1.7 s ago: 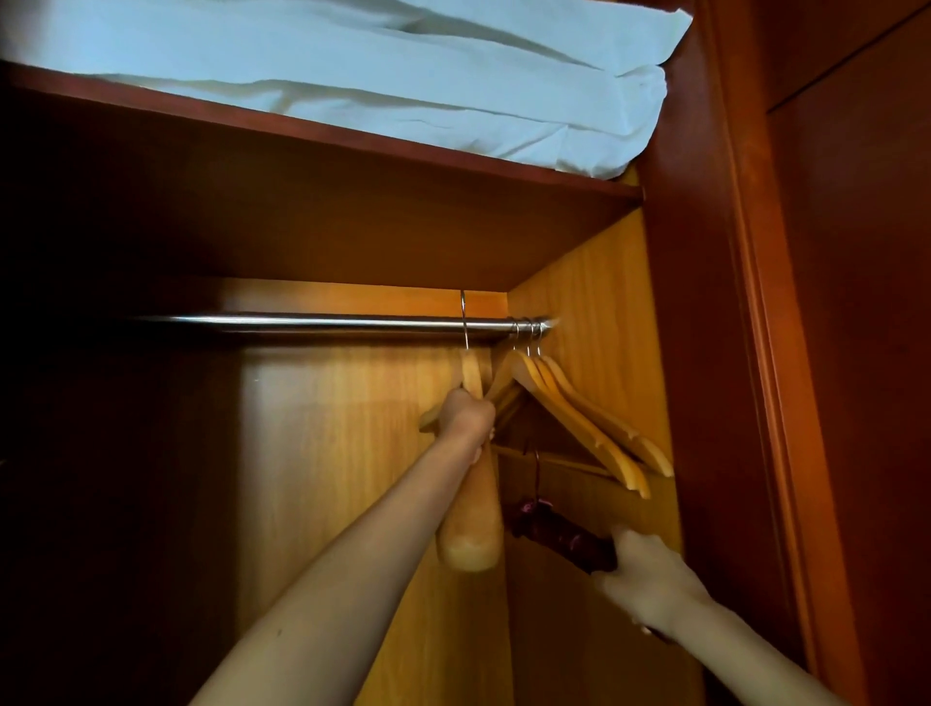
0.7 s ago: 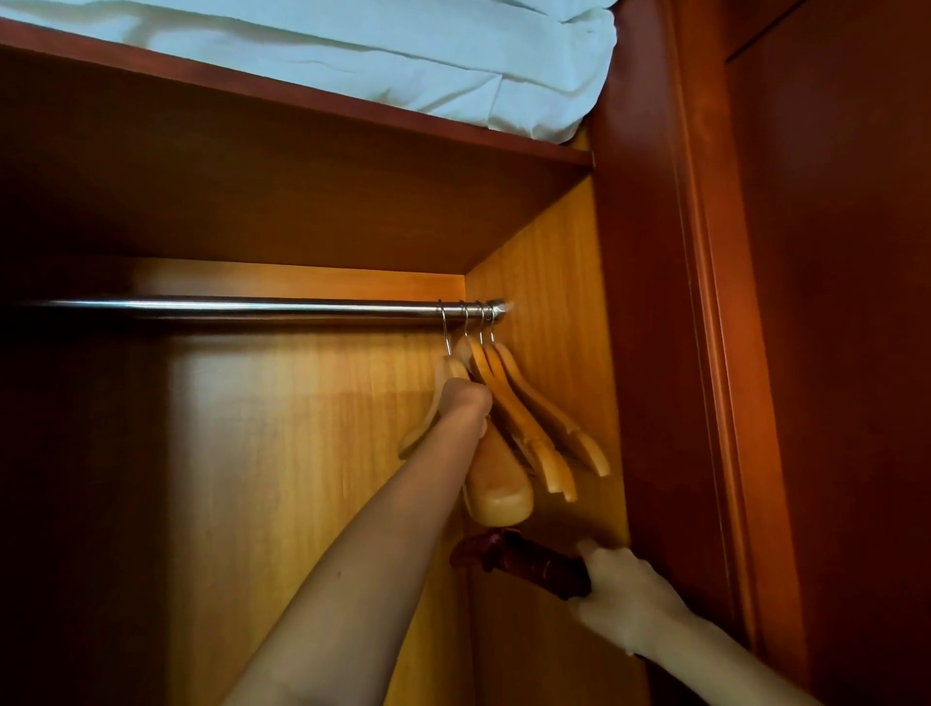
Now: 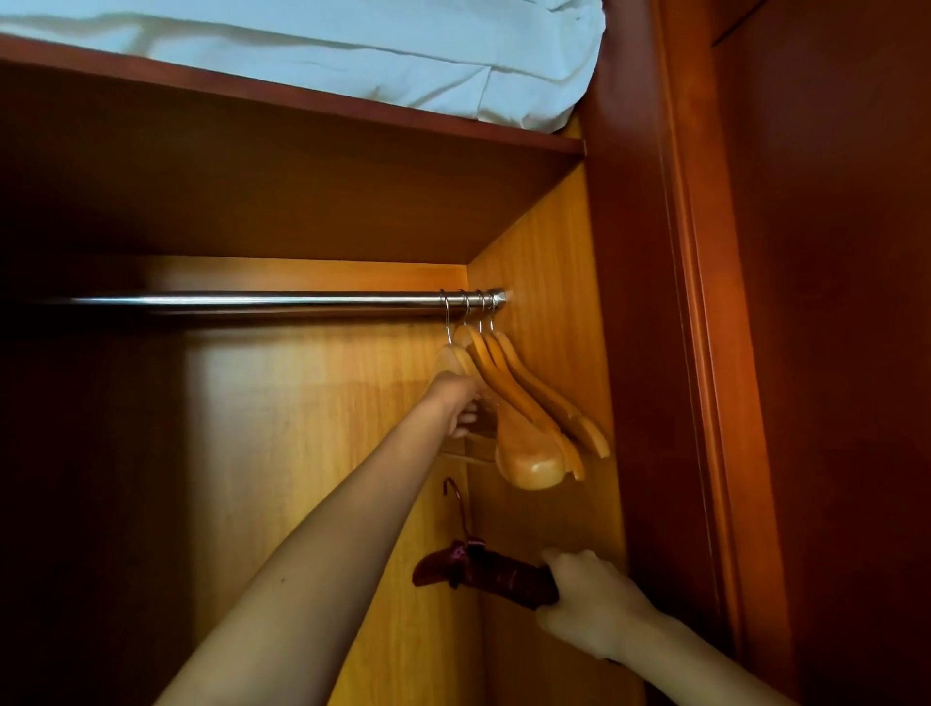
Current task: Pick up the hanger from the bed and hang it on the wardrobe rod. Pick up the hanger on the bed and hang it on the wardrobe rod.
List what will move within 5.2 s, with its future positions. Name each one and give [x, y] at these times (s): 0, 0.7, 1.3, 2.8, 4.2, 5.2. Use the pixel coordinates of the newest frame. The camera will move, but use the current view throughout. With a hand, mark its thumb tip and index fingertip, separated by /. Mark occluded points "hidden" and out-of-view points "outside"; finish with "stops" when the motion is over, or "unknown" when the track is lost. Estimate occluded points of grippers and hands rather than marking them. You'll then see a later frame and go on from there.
burgundy padded satin hanger: [487, 569] [372, 468] [324, 388] [228, 373] hidden hidden
left hand: [480, 389]/[483, 397] [332, 422]/[323, 434] [337, 379]/[334, 382] [254, 336]/[224, 322] unknown
right hand: [544, 609]/[535, 592] [412, 514]/[415, 476] [320, 408]/[343, 389] [308, 358]/[314, 364] unknown

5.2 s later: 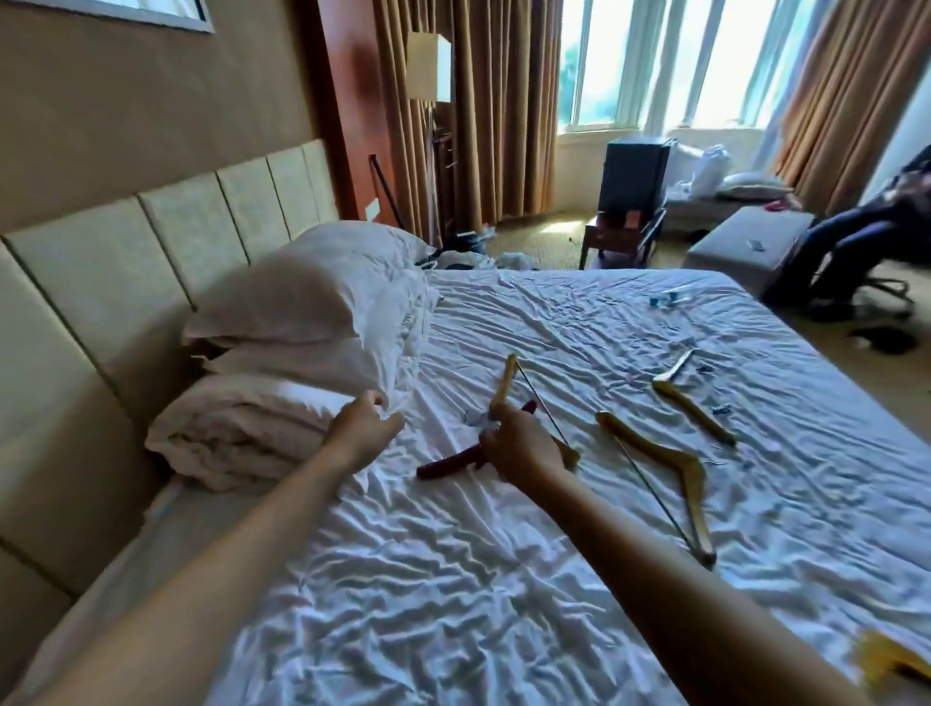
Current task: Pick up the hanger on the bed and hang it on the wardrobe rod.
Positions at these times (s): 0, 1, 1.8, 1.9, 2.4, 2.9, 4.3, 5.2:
wooden hanger with trouser bar: [505, 393] [505, 393] [505, 412] [504, 411] [554, 435] [562, 423] [567, 403] [570, 405]
wooden hanger with trouser bar: [678, 472] [678, 472] [680, 467] [680, 467] [683, 473] [689, 468] [651, 444] [647, 414]
left hand: [401, 415]/[381, 402] [561, 422]/[550, 419] [562, 445]/[552, 454] [563, 446]/[554, 453] [598, 486]/[590, 491] [607, 458]/[601, 466] [586, 414]/[581, 425] [586, 426]/[582, 421]
right hand: [486, 426]/[486, 416] [630, 444]/[632, 442] [681, 505]/[687, 505] [685, 507]/[691, 506] [696, 532]/[710, 525] [710, 519]/[717, 524] [656, 474]/[664, 477] [657, 435]/[669, 441]

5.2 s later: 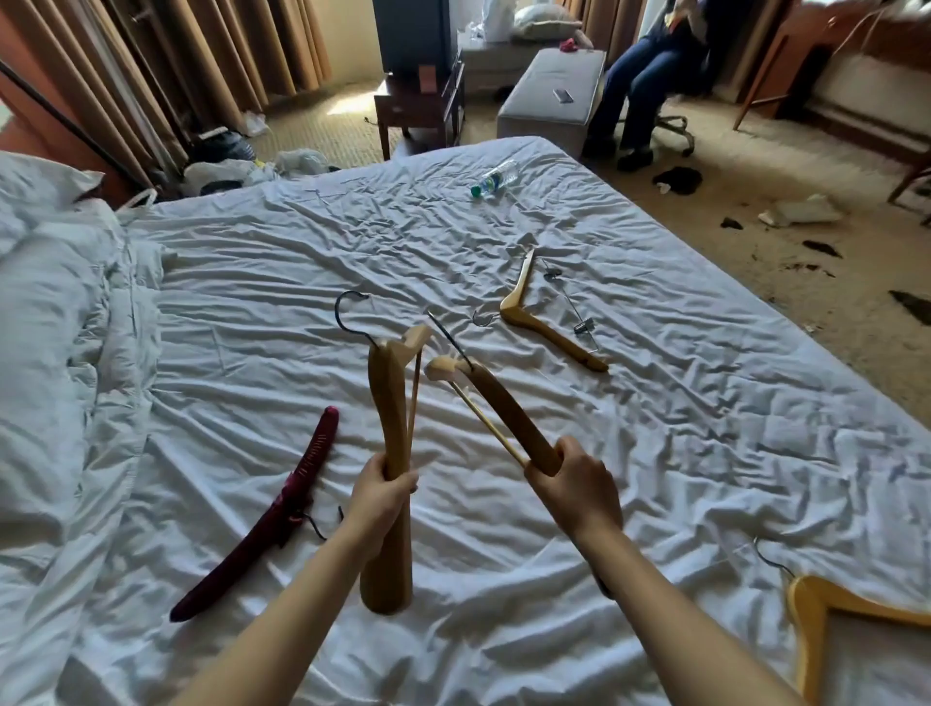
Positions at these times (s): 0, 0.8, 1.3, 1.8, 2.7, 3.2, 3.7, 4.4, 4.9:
wooden hanger with trouser bar: [391, 415] outside hidden hidden hidden hidden hidden hidden hidden
wooden hanger with trouser bar: [505, 412] [81, 404] outside hidden hidden hidden hidden hidden hidden
left hand: [416, 473]/[410, 461] outside unknown
right hand: [529, 459]/[550, 467] [146, 485]/[233, 456] outside unknown

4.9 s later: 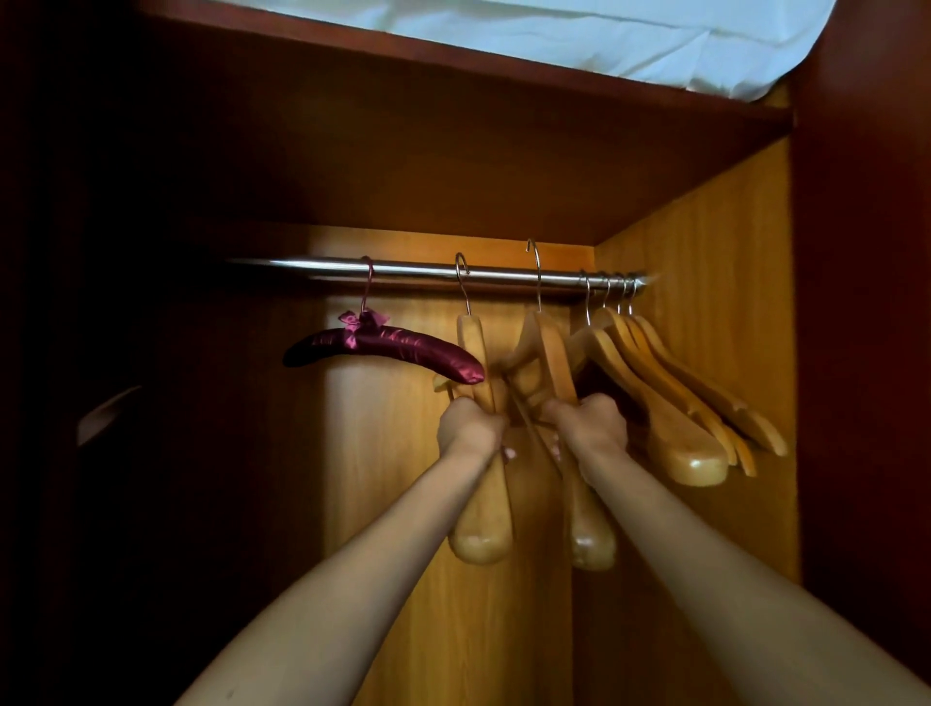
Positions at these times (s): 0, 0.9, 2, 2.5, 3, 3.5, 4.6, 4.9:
wooden hanger with trouser bar: [476, 400] [481, 362] [486, 386] [504, 390] [521, 390] [525, 385] [534, 390] [541, 380]
wooden hanger with trouser bar: [559, 393] [557, 372] [537, 397] [553, 400] [552, 391] [572, 388] [586, 391] [592, 388]
left hand: [500, 417]/[499, 424] [514, 360]/[512, 359] [494, 370]/[502, 373] [526, 371]/[532, 381] [553, 380]/[542, 392] [557, 378]/[539, 397] [554, 385]/[545, 397] [565, 383]/[564, 392]
right hand: [549, 396]/[552, 416] [543, 374]/[549, 381] [499, 354]/[493, 358] [523, 367]/[518, 357] [548, 404]/[569, 378] [558, 399]/[576, 403] [574, 404]/[593, 407] [591, 393]/[613, 402]

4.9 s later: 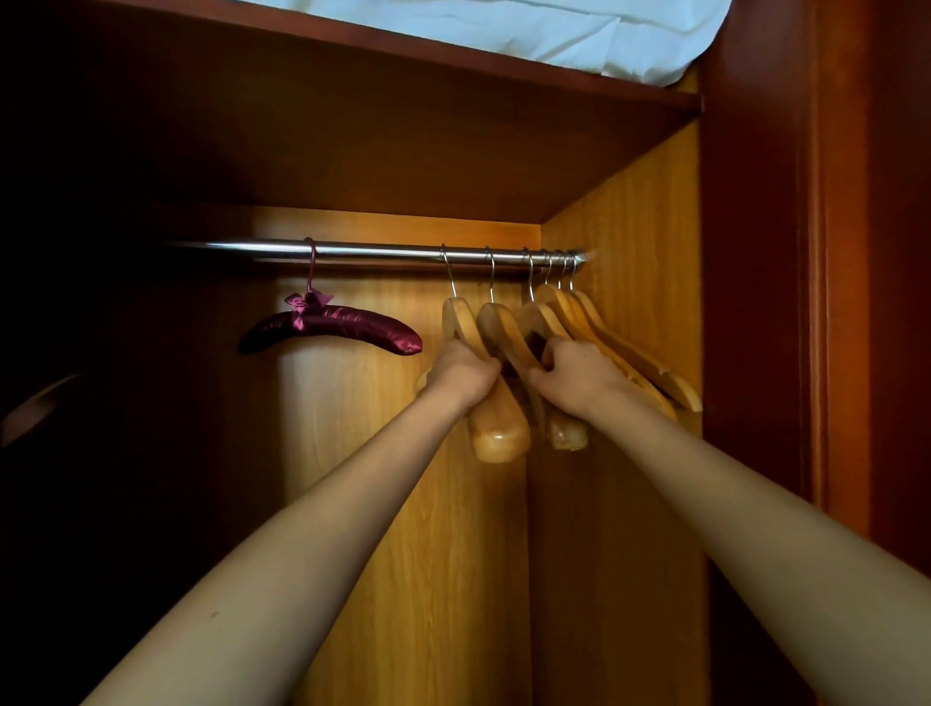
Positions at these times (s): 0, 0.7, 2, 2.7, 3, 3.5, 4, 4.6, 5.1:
wooden hanger with trouser bar: [476, 354] [455, 360] stops
left hand: [499, 356]/[500, 364] [543, 400]/[510, 371] unknown
right hand: [524, 364]/[542, 372] [585, 402]/[591, 374] unknown

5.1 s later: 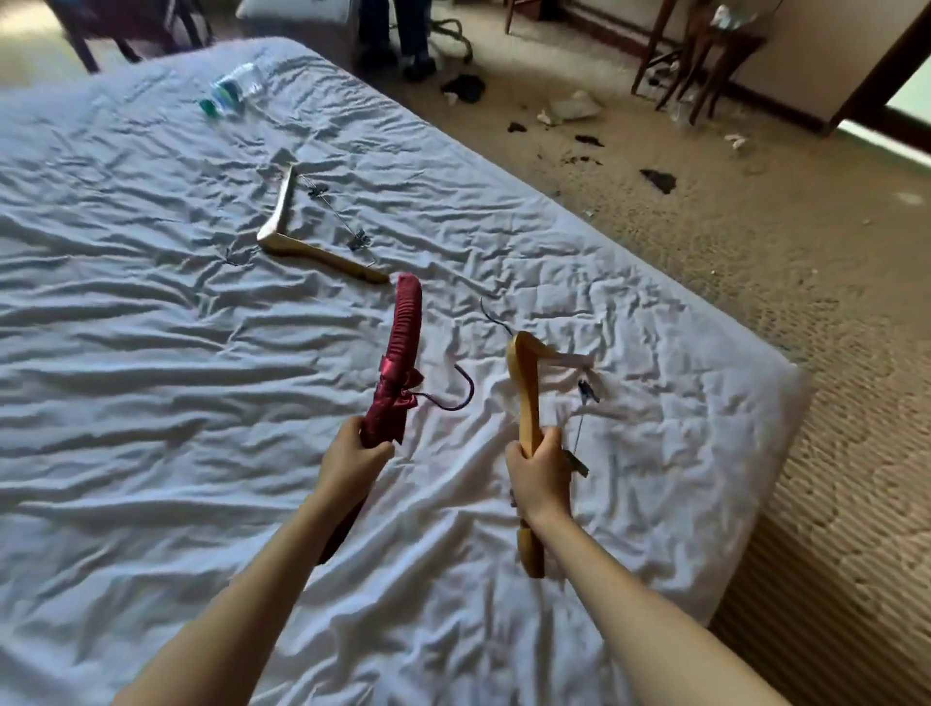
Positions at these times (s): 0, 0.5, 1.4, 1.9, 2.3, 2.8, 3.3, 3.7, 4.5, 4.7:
burgundy padded satin hanger: [388, 406] [75, 481] hidden hidden hidden hidden hidden hidden hidden hidden
wooden hanger with metal clips: [531, 393] [271, 419] hidden hidden hidden hidden hidden hidden hidden hidden
left hand: [385, 449]/[381, 433] [78, 548]/[78, 529] unknown
right hand: [516, 443]/[525, 441] [242, 472]/[262, 466] unknown

